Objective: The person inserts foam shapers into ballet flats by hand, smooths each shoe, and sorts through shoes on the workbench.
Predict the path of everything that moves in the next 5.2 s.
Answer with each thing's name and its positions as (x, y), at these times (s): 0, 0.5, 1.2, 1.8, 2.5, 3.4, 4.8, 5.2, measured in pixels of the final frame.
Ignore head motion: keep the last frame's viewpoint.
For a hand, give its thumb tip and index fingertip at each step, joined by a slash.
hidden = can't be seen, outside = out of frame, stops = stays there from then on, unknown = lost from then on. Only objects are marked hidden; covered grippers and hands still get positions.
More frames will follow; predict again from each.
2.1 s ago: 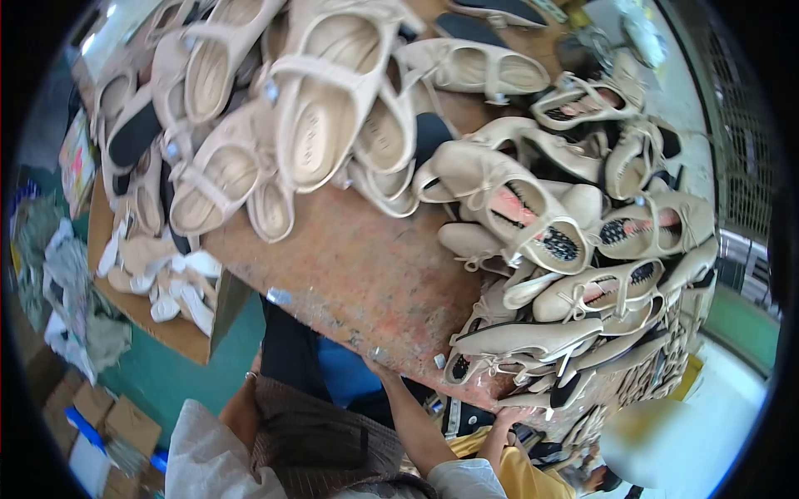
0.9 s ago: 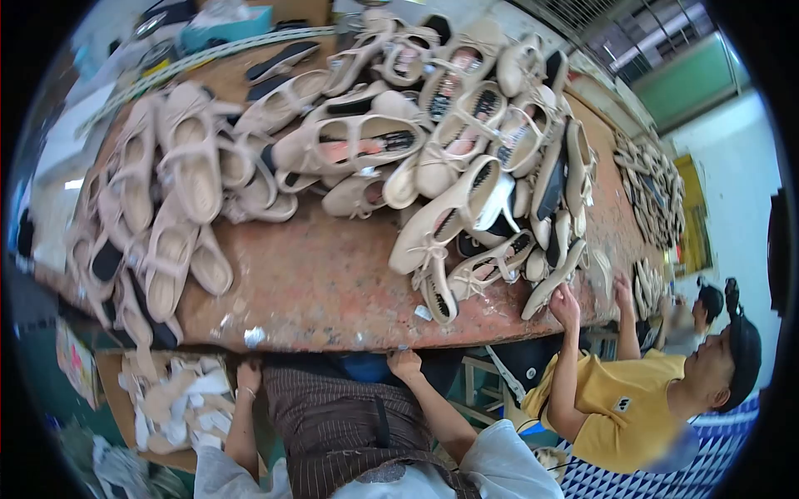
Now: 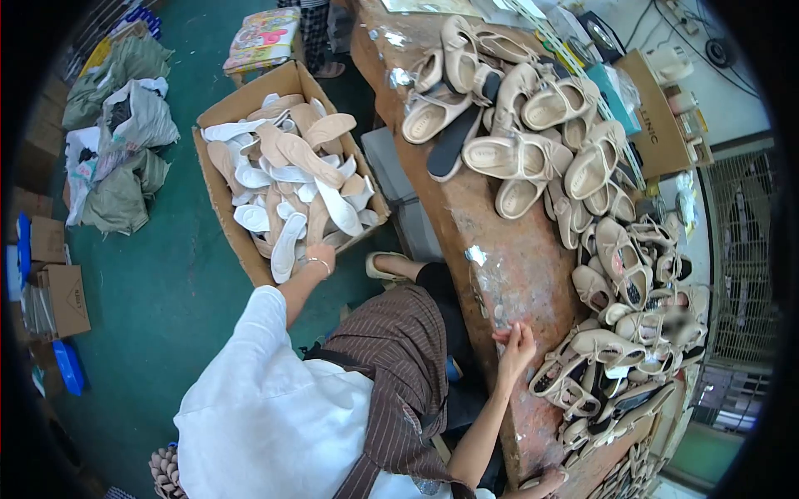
cardboard box of insoles: (290, 175) (262, 219) (320, 214) stops
beige ballet flat with bow and strap: (607, 347) (607, 347) (607, 347) (607, 347) (505, 297) (507, 314) stops
left hand: (327, 256)/(327, 255) (261, 334)/(259, 336) (335, 226)/(317, 219) (597, 350)/(608, 326) (506, 302)/(504, 290) (506, 244)/(519, 232) (505, 241)/(511, 231) (506, 242)/(513, 233)
right hand: (518, 324)/(509, 324) (528, 301)/(516, 307) (524, 330)/(531, 324) (577, 399)/(583, 396) (623, 370)/(630, 368) (547, 403)/(555, 403) (607, 411)/(614, 408) (622, 387)/(630, 381)

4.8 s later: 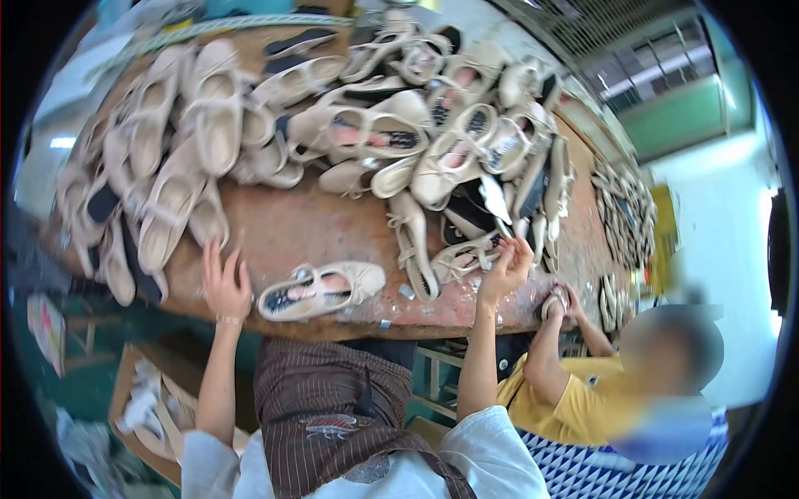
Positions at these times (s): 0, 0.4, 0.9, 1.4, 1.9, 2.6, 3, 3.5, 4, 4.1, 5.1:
beige ballet flat with bow and strap: (321, 292) (321, 292) (321, 292) (321, 292) (321, 292) (316, 284) (314, 285) (315, 284) (317, 287) (319, 288) (331, 264)
beige and white foam insole: (494, 200) (497, 196) (572, 237) (399, 362) (324, 325) (352, 289) (324, 282) (318, 280) (323, 283) (324, 284) (336, 287)
left hand: (240, 264)/(235, 251) (242, 264)/(238, 249) (249, 273)/(246, 255) (350, 313)/(361, 308) (306, 308)/(308, 307) (276, 285)/(261, 259) (279, 283)/(265, 260) (281, 273)/(265, 265) (267, 265)/(264, 267) (266, 265)/(264, 267) (337, 342)/(336, 311)
right hand: (511, 246)/(515, 235) (500, 210)/(503, 197) (596, 251)/(615, 251) (393, 319)/(380, 308) (332, 348)/(332, 300) (341, 297)/(335, 284) (314, 288)/(309, 277) (307, 287)/(303, 278) (309, 299)/(286, 284) (307, 300)/(285, 283) (330, 313)/(329, 303)

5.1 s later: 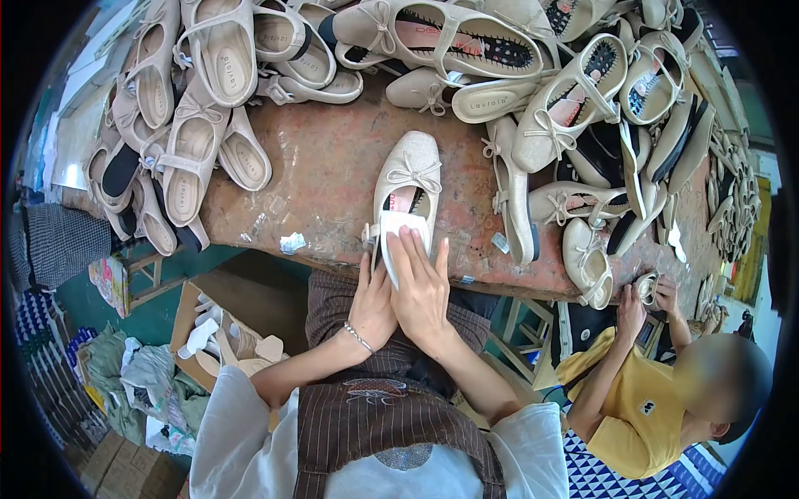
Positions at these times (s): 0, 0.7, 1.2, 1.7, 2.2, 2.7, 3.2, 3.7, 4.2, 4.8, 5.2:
beige ballet flat with bow and strap: (407, 200) (408, 196) (405, 188) (403, 176) (115, 16) (149, 46) stops
beige and white foam insole: (406, 240) (406, 211) (410, 200) (402, 185) (109, 22) (151, 56) stops
beige and white foam insole: (630, 168) (630, 168) (630, 168) (630, 168) (630, 162) (588, 240) (568, 333) (496, 338) (440, 267) (359, 240) (358, 240)
beige ballet flat with bow and strap: (443, 40) (443, 40) (443, 40) (443, 40) (443, 40) (443, 40) (434, 39) (398, 95) (361, 240) (347, 232) (349, 234)
left hand: (404, 298)/(408, 261) (405, 294)/(401, 266) (407, 296)/(402, 265) (409, 251)/(406, 236) (122, 63)/(118, 59) (418, 103)/(409, 118) (451, 70)/(445, 76) (331, 111)/(339, 92) (299, 230)/(291, 203) (313, 242)/(293, 213) (312, 227)/(299, 211)
right hand: (397, 270)/(396, 257) (391, 255)/(401, 214) (398, 197)/(401, 196) (548, 215)/(553, 180) (633, 196)/(631, 195) (571, 282)/(600, 247) (592, 337)/(591, 311) (538, 327)/(505, 278) (443, 284)/(439, 252) (353, 251)/(348, 239) (353, 252)/(349, 240)

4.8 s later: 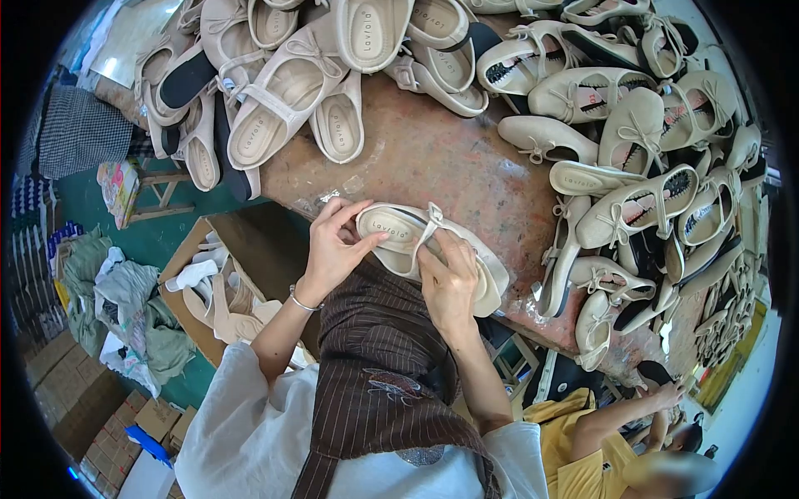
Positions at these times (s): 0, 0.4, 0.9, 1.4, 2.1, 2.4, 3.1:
beige and white foam insole: (431, 252) (429, 251) (436, 252) (472, 237) (472, 232) (476, 225) (472, 220)
beige ballet flat with bow and strap: (424, 242) (423, 243) (429, 244) (472, 248) (473, 220) (472, 218) (471, 207)
left hand: (382, 237)/(372, 201) (385, 222)/(376, 200) (376, 207)/(373, 205) (430, 292)/(415, 297) (432, 297)/(441, 267) (433, 302)/(438, 268) (436, 295)/(441, 271)
right hand: (422, 260)/(422, 248) (420, 261)/(421, 248) (420, 267)/(399, 234) (506, 216)/(522, 191) (453, 251)/(467, 212) (456, 250)/(477, 215) (462, 216)/(473, 195)

